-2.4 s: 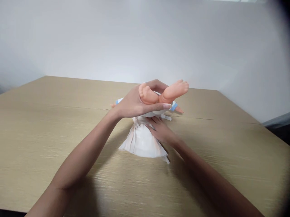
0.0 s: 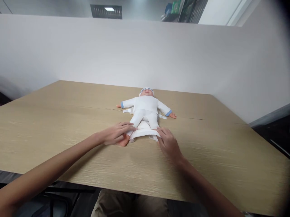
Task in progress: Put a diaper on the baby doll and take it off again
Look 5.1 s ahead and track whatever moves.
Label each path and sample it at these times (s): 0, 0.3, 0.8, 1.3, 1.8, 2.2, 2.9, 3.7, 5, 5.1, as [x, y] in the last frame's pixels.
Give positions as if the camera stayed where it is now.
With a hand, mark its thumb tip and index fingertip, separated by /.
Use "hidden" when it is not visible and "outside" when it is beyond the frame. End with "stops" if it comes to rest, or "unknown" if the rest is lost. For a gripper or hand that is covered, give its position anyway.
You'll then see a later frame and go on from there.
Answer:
baby doll in white outfit: [146, 110] [146, 110] [146, 109] [146, 121] stops
white disposable diaper: [145, 128] [146, 126] [146, 112] [146, 125] [148, 127] [147, 129] [147, 129] [145, 125] [143, 128] [143, 129]
left hand: [128, 138]/[137, 131] [138, 131]/[137, 129] [141, 98]/[140, 103] [139, 112]/[139, 116] [153, 110]/[154, 110] [162, 126]/[159, 118] [160, 128]/[158, 117] [131, 120]/[131, 117] [140, 109]/[138, 115] [138, 106]/[136, 111]
right hand: [158, 134]/[152, 131] [159, 131]/[155, 131] [154, 101]/[153, 106] [156, 113]/[153, 117] [167, 127]/[168, 127] [165, 129]/[172, 134] [160, 115]/[165, 122] [155, 120]/[150, 116] [138, 114]/[138, 108] [139, 113]/[138, 108]

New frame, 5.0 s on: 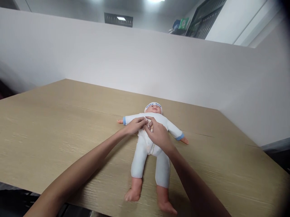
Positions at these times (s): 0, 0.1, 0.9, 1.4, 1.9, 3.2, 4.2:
left hand: [149, 120]/[146, 126] [147, 117]/[144, 122] [143, 133]/[144, 130] [143, 134]/[145, 124] [148, 150]/[151, 145] [150, 150]/[145, 152] [150, 146]/[148, 146]
right hand: [146, 125]/[146, 118] [147, 124]/[145, 118] [148, 124]/[146, 119] [152, 126]/[148, 118] [159, 153]/[156, 153] [156, 157]/[158, 153] [160, 150]/[161, 155]

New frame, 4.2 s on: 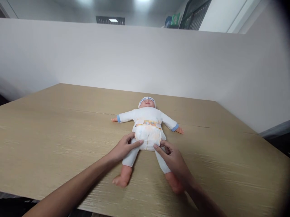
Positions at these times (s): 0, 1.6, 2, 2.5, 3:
baby doll in white outfit: [148, 125] [147, 127] [181, 204] outside outside
white disposable diaper: [148, 135] [148, 135] outside outside outside
left hand: [144, 141]/[142, 141] [135, 119]/[132, 113] [134, 184]/[128, 161] outside outside
right hand: [154, 144]/[156, 149] [163, 122]/[164, 117] [192, 149]/[180, 135] outside outside

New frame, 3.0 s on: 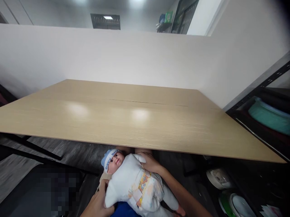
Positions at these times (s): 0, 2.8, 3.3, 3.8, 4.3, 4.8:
baby doll in white outfit: [137, 187] [129, 186] [130, 184] [128, 183] [126, 184] [122, 187]
white disposable diaper: [147, 192] [152, 161] [149, 165] [149, 165] [150, 164] [150, 155]
left hand: [112, 202]/[112, 187] [155, 200]/[159, 185] [158, 204]/[160, 189] [159, 205]/[162, 185] [156, 214]/[153, 195] [149, 205]/[153, 203]
right hand: [141, 161]/[137, 155] [158, 174]/[156, 173] [151, 155]/[151, 159] unknown

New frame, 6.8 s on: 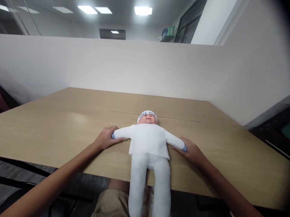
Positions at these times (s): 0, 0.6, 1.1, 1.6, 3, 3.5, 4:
baby doll in white outfit: [149, 151] [149, 117] [148, 111] stops
white disposable diaper: [155, 184] [155, 184] [155, 184] [155, 184] [156, 209] [156, 195] [151, 189]
left hand: [124, 138]/[120, 132] [131, 114]/[125, 111] [130, 110]/[127, 105] [127, 110]/[126, 106] outside/[159, 216] outside outside/[149, 214]
right hand: [173, 146]/[177, 145] [165, 118]/[169, 119] [165, 114]/[168, 111] [170, 116]/[171, 112] outside/[168, 215] outside outside/[175, 200]

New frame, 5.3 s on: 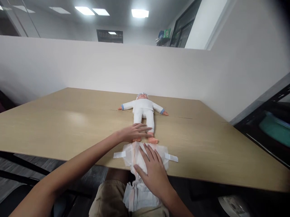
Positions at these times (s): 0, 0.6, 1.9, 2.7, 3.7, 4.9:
white disposable diaper: [143, 172] [143, 157] [143, 127] [142, 127] [143, 124] [144, 117]
left hand: [136, 137]/[151, 134] [156, 122]/[159, 120] [152, 105]/[153, 100] [126, 130]/[137, 124] [136, 129]/[135, 127] [137, 107]/[138, 109]
right hand: [136, 164]/[139, 147] [139, 154]/[138, 139] [149, 118]/[150, 113] [160, 130]/[151, 127] [153, 131]/[147, 126] [151, 110]/[150, 113]

